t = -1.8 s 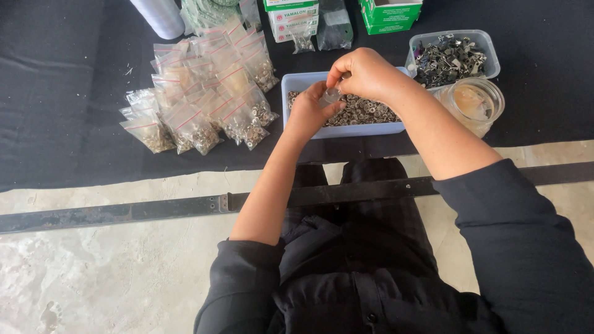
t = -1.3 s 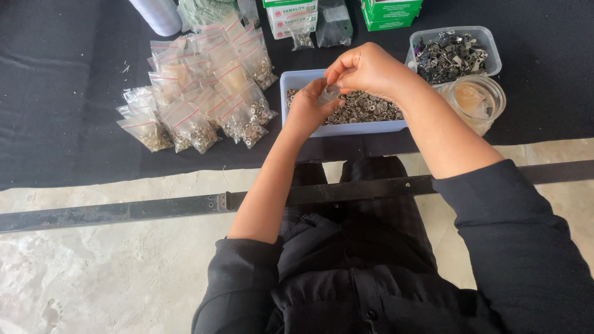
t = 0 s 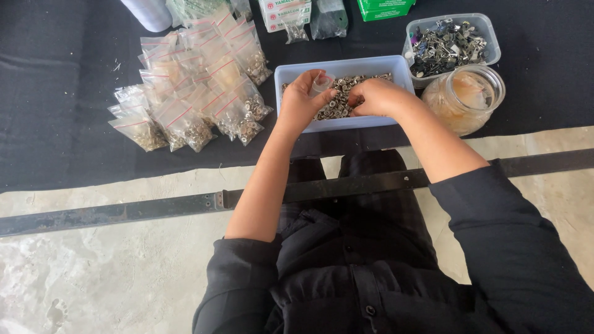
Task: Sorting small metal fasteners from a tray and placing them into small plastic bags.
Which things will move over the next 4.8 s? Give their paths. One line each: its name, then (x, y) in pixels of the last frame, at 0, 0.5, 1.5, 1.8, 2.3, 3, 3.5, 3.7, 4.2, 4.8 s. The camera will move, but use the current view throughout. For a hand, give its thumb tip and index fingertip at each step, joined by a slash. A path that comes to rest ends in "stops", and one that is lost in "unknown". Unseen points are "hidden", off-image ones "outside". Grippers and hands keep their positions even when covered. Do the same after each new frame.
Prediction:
handful of small metal fasteners: hidden hidden (364, 85) (360, 79) (340, 64) hidden hidden hidden hidden hidden
left hand: (336, 95)/(324, 75) (337, 95)/(324, 76) (335, 90)/(323, 73) (337, 93)/(324, 75) (337, 93)/(328, 75) (337, 92)/(328, 75) (336, 92)/(328, 76) (337, 92)/(328, 76) (336, 92)/(328, 75) (306, 67)/(309, 51)
right hand: (349, 116)/(351, 104) (350, 118)/(352, 109) (364, 80)/(359, 75) (361, 82)/(355, 71) (335, 73)/(326, 70) (332, 76)/(322, 75) (331, 77)/(321, 75) (334, 77)/(321, 76) (333, 78)/(321, 75) (355, 110)/(348, 105)

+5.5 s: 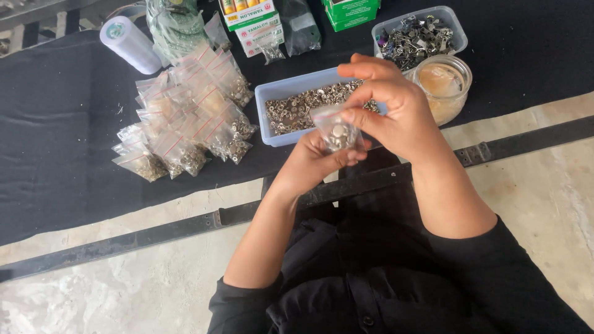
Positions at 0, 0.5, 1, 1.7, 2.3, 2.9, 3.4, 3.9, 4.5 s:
small clear zip bag: (336, 128) (346, 149) (326, 131) (335, 144) (227, 68) (227, 77) (229, 83) stops
left hand: (355, 155)/(361, 142) (335, 164)/(344, 119) (312, 133)/(329, 132) (326, 138)/(341, 130) (221, 65)/(230, 60) (227, 81)/(225, 70) (225, 79)/(202, 58) (274, 164)/(241, 143) (278, 165)/(251, 143)
right hand: (342, 112)/(349, 111) (348, 140)/(355, 135) (338, 155)/(341, 147) (343, 143)/(343, 134) (357, 167)/(348, 147) (352, 183)/(341, 164) (349, 189)/(337, 175) (468, 74)/(463, 73) (444, 86)/(446, 96)

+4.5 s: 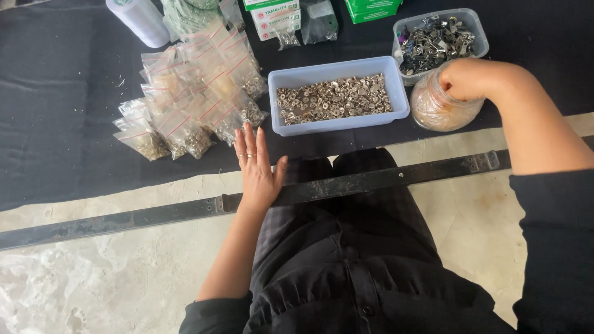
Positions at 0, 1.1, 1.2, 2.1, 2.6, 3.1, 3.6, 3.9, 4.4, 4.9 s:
yellowish small zip bag: hidden (396, 134) (379, 130) (300, 152) (308, 149) (315, 143) (317, 154) (331, 164) (336, 188) (333, 189)
left hand: (284, 156)/(259, 131) (397, 126)/(413, 129) (372, 125)/(389, 129) (292, 144)/(300, 141) (292, 140)/(315, 143) (310, 137)/(315, 131) (311, 143)/(318, 150) (334, 151)/(337, 151) (332, 182)/(337, 183) (344, 191)/(350, 194)
right hand: (458, 91)/(459, 101) (408, 123)/(396, 114) (448, 81)/(444, 74) (456, 92)/(446, 103) (467, 76)/(453, 80) (499, 58)/(480, 57) (351, 110)/(343, 105) (339, 151)/(337, 144) (347, 175)/(347, 175) (348, 188)/(337, 184)

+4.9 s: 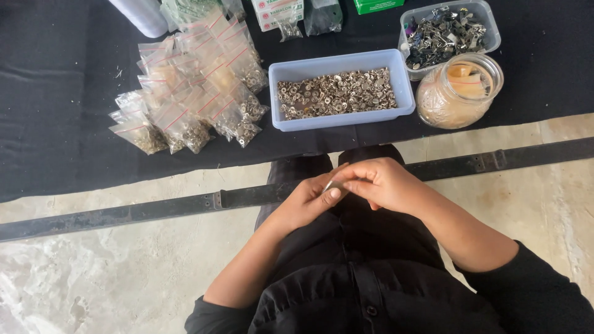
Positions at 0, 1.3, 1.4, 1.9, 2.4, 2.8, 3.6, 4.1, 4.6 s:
yellowish small zip bag: (334, 186) (272, 136) (274, 137) (275, 142) (300, 140) (319, 192) (322, 197) stops
left hand: (345, 189)/(352, 192) (286, 133)/(283, 120) (291, 137)/(275, 107) (290, 139)/(283, 116) (322, 161)/(311, 123) (339, 212)/(344, 183) (340, 216)/(348, 187) (339, 217)/(349, 190) (341, 217)/(350, 192)
right hand: (350, 185)/(339, 181) (363, 121)/(358, 109) (365, 118)/(359, 109) (367, 116)/(362, 108) (348, 130)/(338, 118) (338, 206)/(324, 197) (335, 213)/(329, 208) stops

